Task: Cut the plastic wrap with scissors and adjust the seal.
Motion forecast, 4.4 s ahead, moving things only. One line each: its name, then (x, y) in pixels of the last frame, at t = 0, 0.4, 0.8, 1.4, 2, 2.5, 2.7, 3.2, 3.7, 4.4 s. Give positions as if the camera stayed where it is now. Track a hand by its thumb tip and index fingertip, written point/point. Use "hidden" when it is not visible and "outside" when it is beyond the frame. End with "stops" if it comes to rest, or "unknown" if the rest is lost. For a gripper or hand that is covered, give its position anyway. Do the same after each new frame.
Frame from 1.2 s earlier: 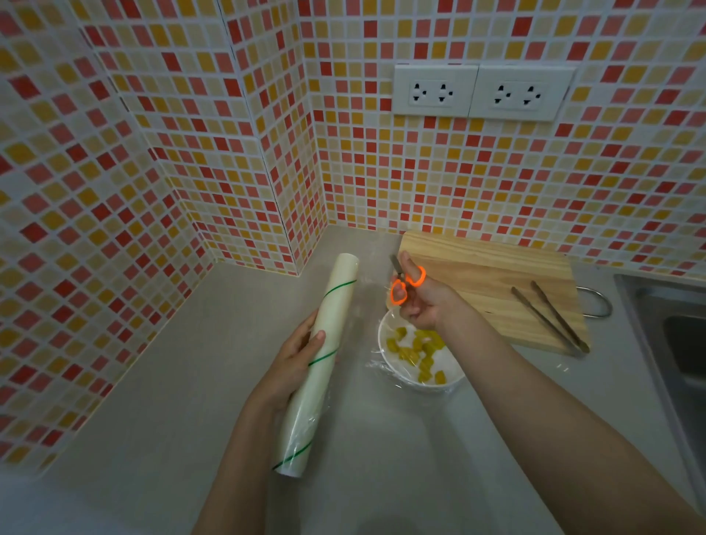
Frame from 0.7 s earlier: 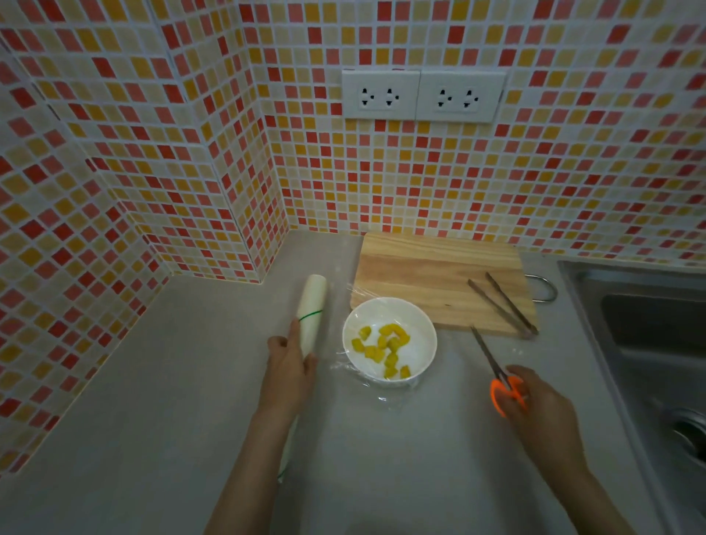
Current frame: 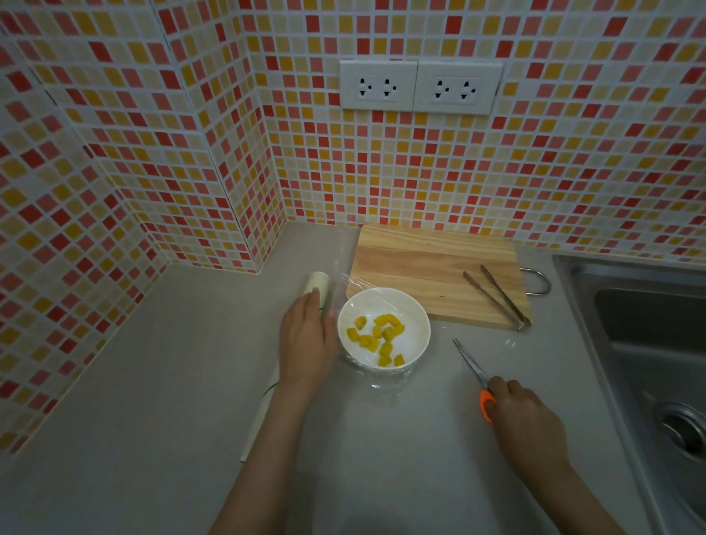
orange-handled scissors: (482, 382) (476, 375) (500, 389) stops
white bowl of yellow fruit pieces: (384, 330) (386, 330) (402, 343) (407, 351) (400, 356) (405, 367) (408, 380) (413, 376) (411, 372) (410, 365)
clear plastic wrap sheet: (381, 333) (383, 332) (398, 344) (402, 349) (398, 353) (403, 365) (406, 378) (411, 376) (411, 372) (410, 365)
left hand: (328, 312)/(313, 289) (341, 312)/(320, 295) (360, 295)/(360, 284) (389, 280)/(388, 281) (378, 289)/(378, 288) (378, 298)/(379, 285) (386, 310)/(384, 291) (350, 334)/(352, 315) (357, 340)/(365, 321) (355, 357)/(365, 349)
right hand: (508, 431)/(506, 416) (465, 368)/(471, 349) (439, 341)/(446, 319) (411, 285)/(416, 303) (422, 296)/(432, 312) (419, 302)/(417, 315) (418, 307)/(418, 326) (469, 307)/(448, 302) (467, 334)/(433, 322) (457, 324)/(435, 319)

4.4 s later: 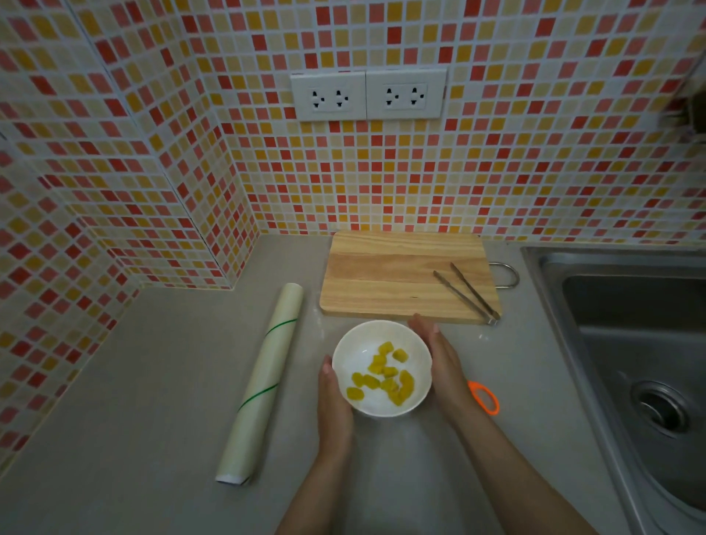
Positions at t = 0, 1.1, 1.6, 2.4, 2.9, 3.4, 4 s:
white bowl of yellow fruit pieces: (382, 368) (390, 372) (388, 370) (387, 369) (390, 369) (398, 363) (396, 349)
clear plastic wrap sheet: (382, 368) (390, 372) (388, 370) (387, 369) (390, 369) (398, 363) (396, 349)
left hand: (328, 365)/(339, 356) (351, 356)/(337, 326) (333, 343)/(331, 329) (324, 352)/(355, 346) (345, 327)/(362, 321) (338, 333)/(358, 327) (350, 321)/(367, 307)
right hand: (424, 323)/(405, 320) (436, 355)/(439, 328) (444, 348)/(415, 336) (445, 346)/(443, 327) (432, 371)/(440, 351) (469, 344)/(443, 326) (446, 331)/(431, 315)

